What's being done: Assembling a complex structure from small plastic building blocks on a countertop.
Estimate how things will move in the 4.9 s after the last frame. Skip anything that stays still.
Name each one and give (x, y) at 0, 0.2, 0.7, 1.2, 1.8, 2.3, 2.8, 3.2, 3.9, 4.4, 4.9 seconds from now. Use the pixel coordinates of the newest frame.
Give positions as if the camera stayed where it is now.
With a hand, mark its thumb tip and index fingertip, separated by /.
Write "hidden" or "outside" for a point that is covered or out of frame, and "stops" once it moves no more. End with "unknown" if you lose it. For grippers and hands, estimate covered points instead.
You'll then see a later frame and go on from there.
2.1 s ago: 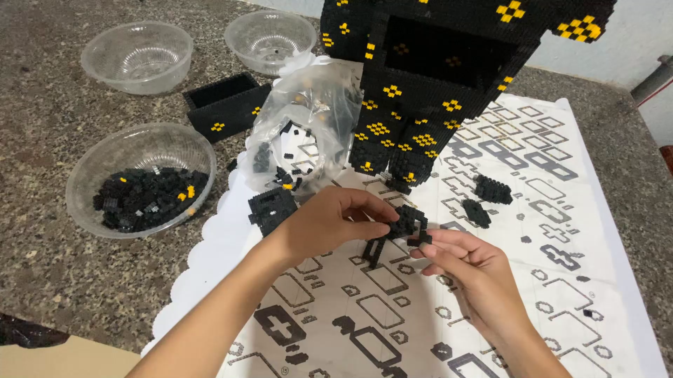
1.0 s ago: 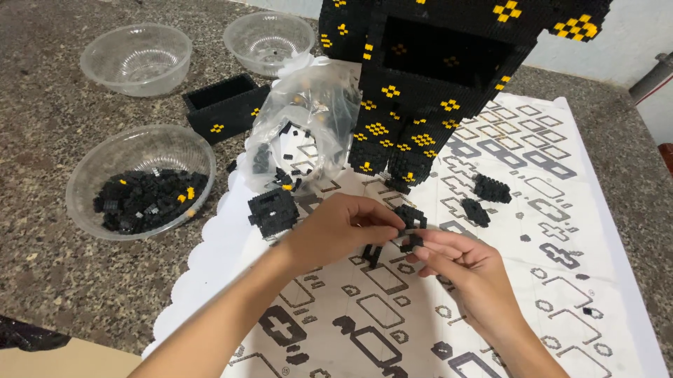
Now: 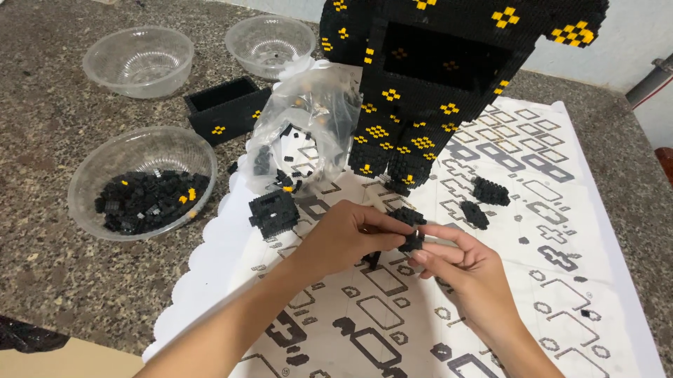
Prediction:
small black block assembly: (412, 242) (412, 241) (412, 243) (412, 244) (412, 245) (409, 247) (411, 248) (412, 247) (416, 242) (420, 248) (418, 256)
left hand: (402, 238)/(412, 234) (402, 240)/(410, 233) (401, 240)/(411, 239) (401, 240)/(408, 241) (401, 242)/(408, 240) (398, 243)/(405, 244) (400, 242)/(406, 246) (397, 240)/(408, 243) (404, 236)/(414, 235) (410, 246)/(422, 241) (408, 250)/(417, 249)
right hand: (419, 256)/(418, 230) (419, 256)/(419, 228) (418, 257)/(418, 229) (417, 257)/(417, 231) (417, 258)/(417, 231) (415, 260)/(416, 234) (417, 261)/(416, 232) (417, 260)/(418, 232) (419, 255)/(411, 248) (421, 259)/(411, 249) (419, 265)/(409, 259)

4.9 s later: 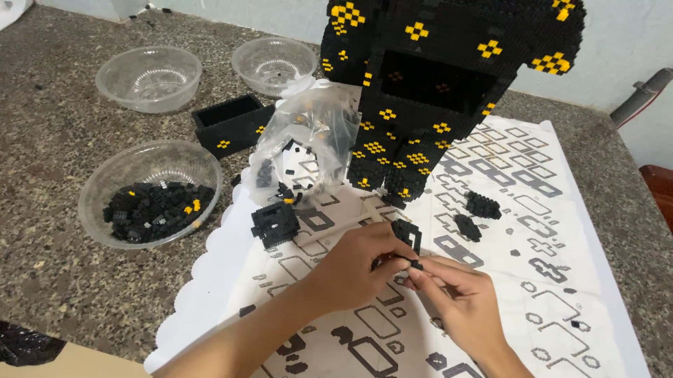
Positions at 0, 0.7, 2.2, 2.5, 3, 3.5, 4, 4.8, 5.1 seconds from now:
small black block assembly: (414, 265) (406, 272) (403, 276) (403, 275) (403, 275) (402, 275) (402, 278) (410, 266) (412, 259)
small white plastic mallet: (345, 224) (361, 218) (388, 233) (389, 235) (389, 240) (390, 244) (386, 260) (384, 221) (372, 216)
left hand: (405, 259)/(414, 257) (357, 227)/(353, 219) (394, 236)/(396, 238) (396, 237)/(396, 244) (396, 240)/(394, 246) (397, 244)/(395, 252) (397, 266)/(394, 268) (390, 225)/(390, 227) (373, 216)/(379, 216)
right hand: (415, 273)/(406, 267) (415, 277)/(406, 266) (409, 281)/(406, 261) (409, 283)/(407, 259) (408, 283)/(406, 262) (408, 282)/(405, 260) (408, 288)/(406, 253) (414, 276)/(412, 246) (418, 271)/(415, 245)

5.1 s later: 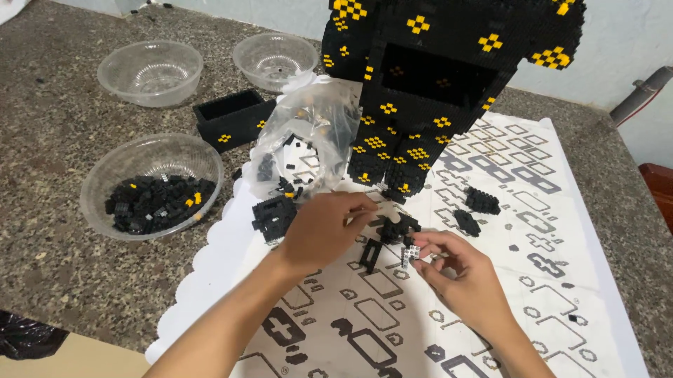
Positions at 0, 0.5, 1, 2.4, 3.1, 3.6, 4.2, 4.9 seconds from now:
small black block assembly: (410, 254) (408, 253) (410, 253) (395, 265) (400, 260) (405, 257) stops
small white plastic mallet: (370, 211) (358, 214) (358, 214) (392, 248) (376, 187) (365, 199) (365, 208) (360, 210)
left hand: (371, 211)/(377, 211) (343, 324)/(362, 281) (367, 299)/(378, 265) (394, 247)/(385, 261) (377, 189)/(384, 194) (369, 196)/(372, 199) (363, 205)/(367, 209) (361, 202)/(364, 209)
right hand: (416, 265)/(413, 240) (414, 260)/(412, 241) (412, 258)/(412, 234) (401, 270)/(403, 241) (404, 268)/(405, 241) (411, 266)/(413, 240) (422, 257)/(420, 237) (422, 257)/(422, 235)

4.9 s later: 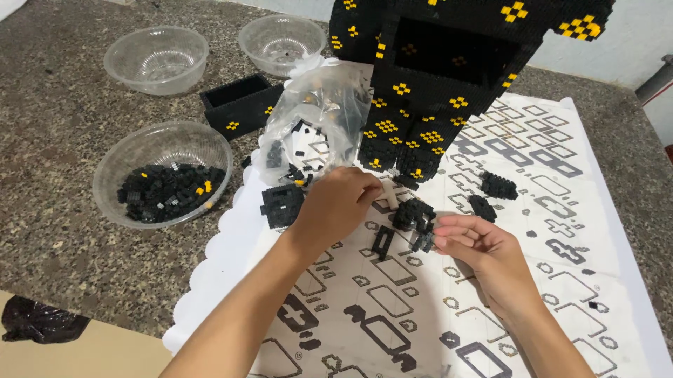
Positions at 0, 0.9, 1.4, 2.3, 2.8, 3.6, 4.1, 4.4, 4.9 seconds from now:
small black block assembly: (424, 242) (436, 233) (435, 231) (431, 232) (438, 229) stops
clear bowl of black and yellow blocks: (163, 175) (163, 175) (163, 175) (163, 175) (163, 175) (163, 175) (163, 175) (181, 166) (185, 166)
left hand: (374, 188)/(377, 195) (375, 189)/(377, 194) (363, 172)/(358, 192) (290, 173)/(322, 155) (322, 146)/(331, 136) (316, 145)/(325, 132) (198, 158)/(196, 148) (222, 186)/(237, 158) (210, 144)/(224, 134)
right hand: (438, 244)/(437, 222) (453, 240)/(442, 215) (448, 238)/(441, 214) (449, 241)/(438, 216) (453, 248)/(438, 217) (448, 243)/(437, 218) stops

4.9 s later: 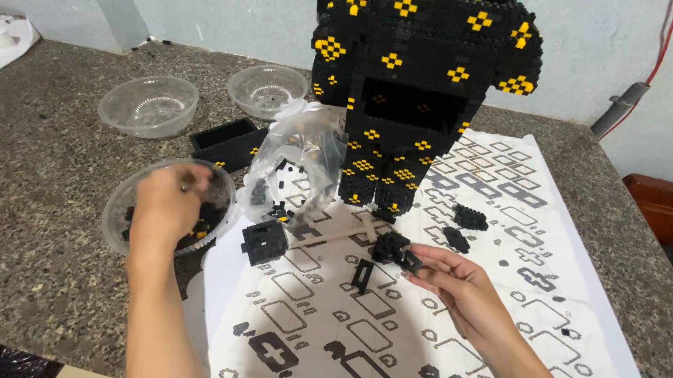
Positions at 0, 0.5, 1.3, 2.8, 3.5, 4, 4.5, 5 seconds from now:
tiny black brick: (186, 186) (393, 229) (407, 243) stops
left hand: (195, 187)/(209, 177) (390, 232)/(391, 234) (400, 248)/(405, 239) (399, 247)/(401, 244) stops
right hand: (424, 276)/(411, 251) (418, 273)/(407, 252) (418, 276)/(408, 251) (413, 277)/(408, 251) stops

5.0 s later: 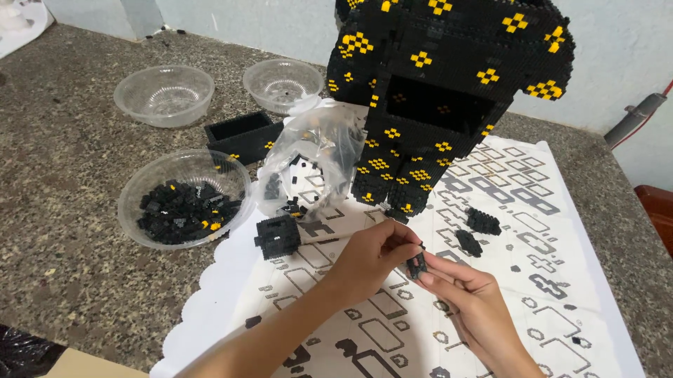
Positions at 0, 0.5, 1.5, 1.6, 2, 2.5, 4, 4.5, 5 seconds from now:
small black block assembly: (416, 265) (417, 265) (410, 277) (406, 278) stops
small white plastic mallet: (334, 237) (334, 237) (372, 225) (368, 216) (407, 249) (393, 265) (398, 262) (388, 265) (395, 267)
left hand: (418, 246)/(416, 247) (419, 248)/(416, 250) (363, 235)/(354, 239) (355, 224)/(350, 237) (389, 252)/(395, 248) (386, 263)/(387, 265) (387, 258)/(389, 258) (388, 260)/(376, 268) (395, 262)/(388, 270)
right hand: (424, 281)/(422, 253) (423, 281)/(423, 251) (422, 282)/(405, 275) (419, 282)/(404, 272) (412, 283)/(413, 275) (416, 282)/(412, 261) (416, 285)/(416, 271) stops

